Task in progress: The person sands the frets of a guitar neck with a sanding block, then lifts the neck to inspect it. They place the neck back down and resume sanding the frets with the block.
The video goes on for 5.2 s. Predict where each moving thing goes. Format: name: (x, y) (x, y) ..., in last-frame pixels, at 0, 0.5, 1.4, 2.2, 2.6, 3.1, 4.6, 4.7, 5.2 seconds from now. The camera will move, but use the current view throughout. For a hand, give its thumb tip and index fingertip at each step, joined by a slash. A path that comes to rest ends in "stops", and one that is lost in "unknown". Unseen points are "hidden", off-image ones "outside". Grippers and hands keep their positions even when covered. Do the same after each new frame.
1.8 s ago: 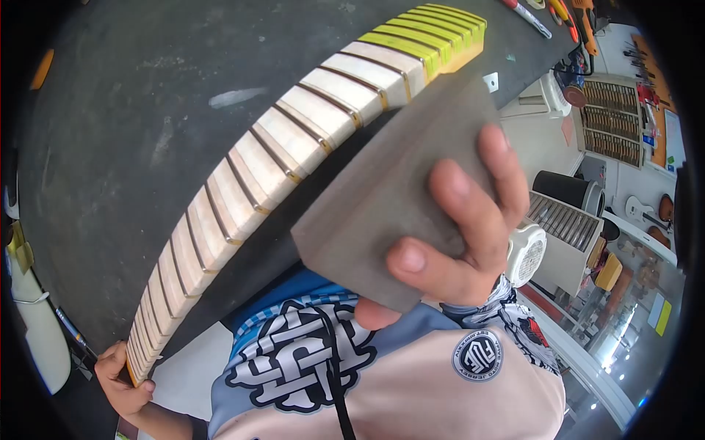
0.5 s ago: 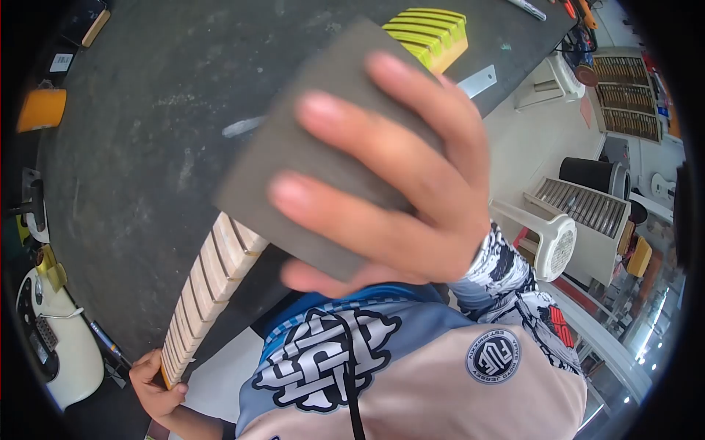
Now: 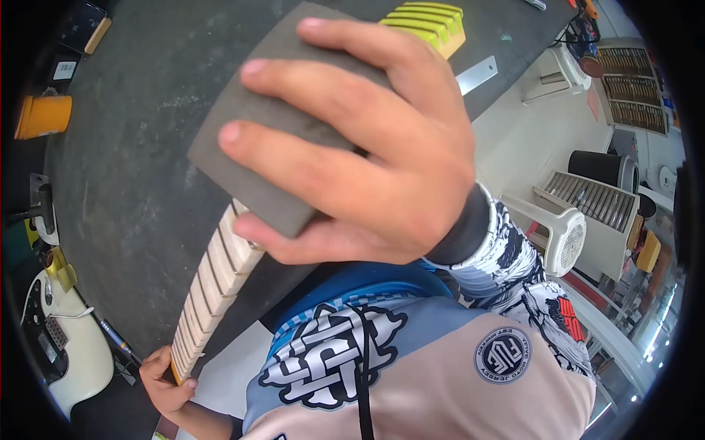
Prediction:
gray sanding block: (300, 121) (405, 199) (267, 146) (319, 157) (356, 175) (320, 160) (472, 238) stops
taped guitar neck: (237, 236) (275, 182) (266, 216) (269, 215) (266, 215) (259, 213) (247, 209) (247, 209) (252, 199)
left hand: (196, 382)/(183, 351) (195, 383)/(181, 344) (198, 382)/(183, 347) (198, 381)/(182, 343) (198, 383)/(182, 345) (197, 382)/(182, 344) (195, 358)/(151, 337) (219, 343)/(158, 323) (229, 310)/(178, 285)
right hand: (289, 210)/(267, 143) (375, 329)/(372, 255) (275, 239)/(257, 148) (303, 248)/(297, 159) (334, 258)/(322, 177) (311, 245)/(298, 171) (440, 287)/(464, 241) (443, 289)/(470, 240) (442, 285)/(472, 234)

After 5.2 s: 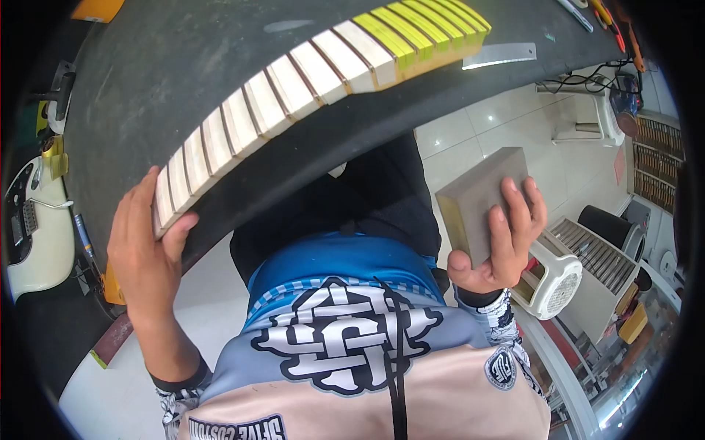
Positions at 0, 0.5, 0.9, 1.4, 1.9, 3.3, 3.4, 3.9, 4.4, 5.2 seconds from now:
gray sanding block: (485, 206) (501, 135) (474, 63) (456, 42) (474, 55) outside outside (436, 23) outside (484, 83)
taped guitar neck: (262, 104) (266, 99) (267, 110) (281, 110) (297, 114) (292, 118) (290, 114) (294, 114) (288, 116) (287, 116)
left hand: (194, 212)/(154, 170) (172, 204)/(152, 168) (177, 215)/(150, 169) stops
right hand: (439, 255)/(484, 202) (447, 238)/(528, 128) (416, 174)/(470, 50) (401, 177)/(444, 41) (403, 178)/(431, 78) (363, 96)/outside (360, 88)/outside (378, 130)/(405, 29) (350, 78)/outside (407, 187)/(435, 109)

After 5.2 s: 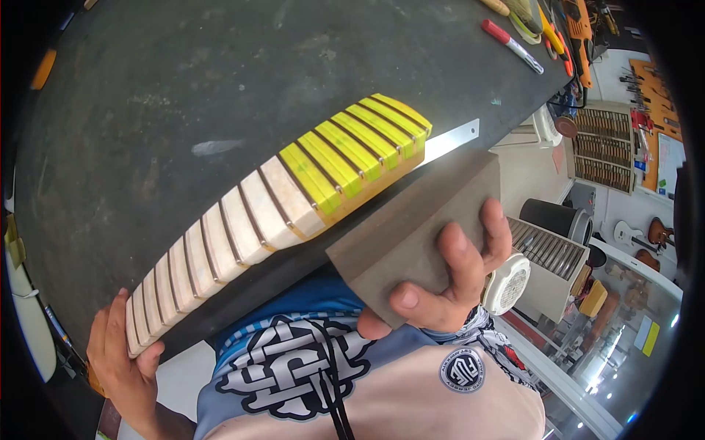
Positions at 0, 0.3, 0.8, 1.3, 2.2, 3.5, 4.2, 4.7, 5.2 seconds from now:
gray sanding block: (419, 236) (356, 162) (355, 154) (403, 215) (444, 247) (362, 144) (444, 261) (374, 192) (418, 259)
taped guitar neck: (233, 231) (228, 238) (230, 234) (232, 232) (226, 234) (220, 240) (229, 236) (229, 233) (230, 239)
left hand: (164, 348)/(116, 292) (166, 348)/(116, 294) (172, 350)/(119, 293) (170, 349)/(117, 293) (173, 347)/(119, 292) stops
right hand: (353, 332)/(372, 291) (305, 286)/(323, 184) (307, 262)/(330, 167) (345, 332)/(391, 246) (380, 330)/(423, 276) (306, 251)/(337, 138) (376, 337)/(440, 249) (324, 269)/(358, 170) (364, 320)/(421, 226)

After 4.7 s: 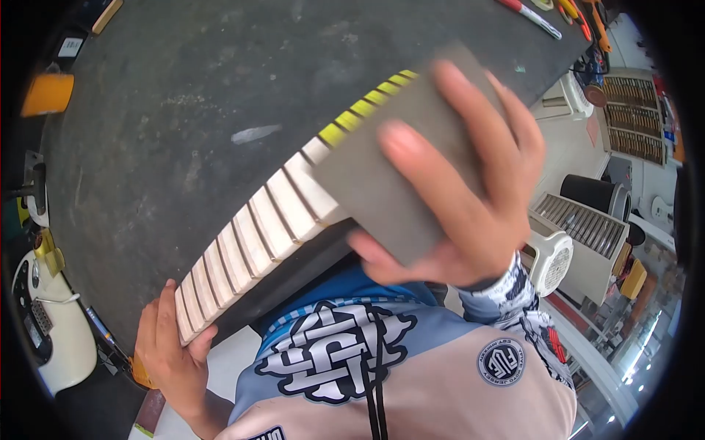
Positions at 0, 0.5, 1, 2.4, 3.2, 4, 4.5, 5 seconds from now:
gray sanding block: (410, 156) (458, 221) (397, 154) (424, 167) (370, 118) (376, 118) (448, 211) (380, 136)
right hand: (368, 237)/(392, 134) (409, 289)/(458, 186) (350, 224)/(375, 123) (378, 235)/(400, 145) (366, 184)/(368, 97) (356, 188)/(366, 100) (394, 265)/(429, 176) (369, 233)/(391, 144)

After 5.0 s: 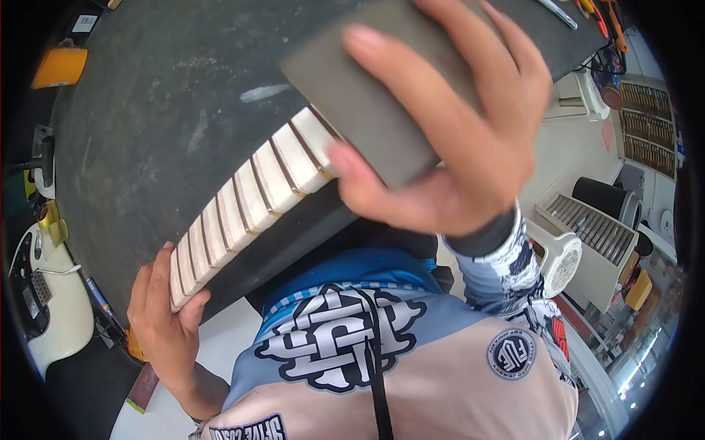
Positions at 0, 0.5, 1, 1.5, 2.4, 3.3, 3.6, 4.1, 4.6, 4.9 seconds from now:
gray sanding block: (391, 86) (379, 67) (475, 160) (453, 146) (478, 168) (516, 192) (459, 142) (501, 198) (403, 83) (432, 110)
right hand: (376, 192)/(402, 91) (372, 175)/(397, 75) (408, 245)/(456, 148) (385, 205)/(414, 116) (411, 262)/(459, 169) (456, 288)/(512, 192) (394, 234)/(432, 127) (436, 285)/(484, 195) (359, 182)/(383, 70) (376, 196)/(406, 82)

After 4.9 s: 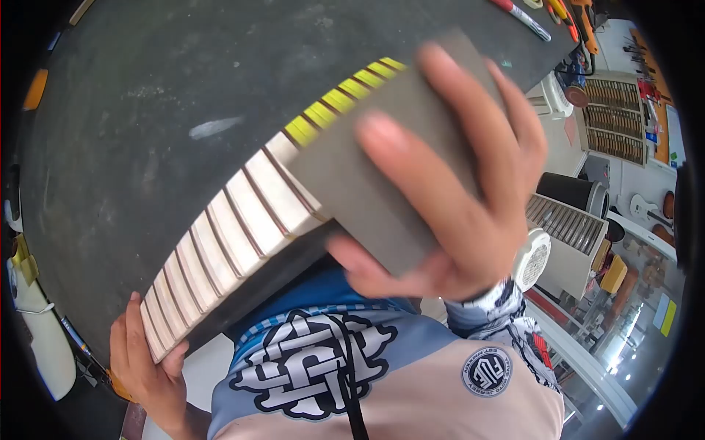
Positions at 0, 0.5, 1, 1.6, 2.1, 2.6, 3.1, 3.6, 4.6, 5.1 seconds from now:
gray sanding block: (399, 154) (446, 217) (413, 191) (335, 122) (407, 194) (445, 226) (395, 178) (317, 97) (392, 179) (435, 235)
right hand: (339, 246)/(369, 126) (387, 320)/(440, 214) (362, 280)/(396, 159) (328, 244)/(335, 126) (356, 260)/(378, 151) (386, 299)/(422, 186) (343, 234)/(355, 135) (323, 198)/(333, 84) (352, 244)/(367, 150) (384, 296)/(419, 212)

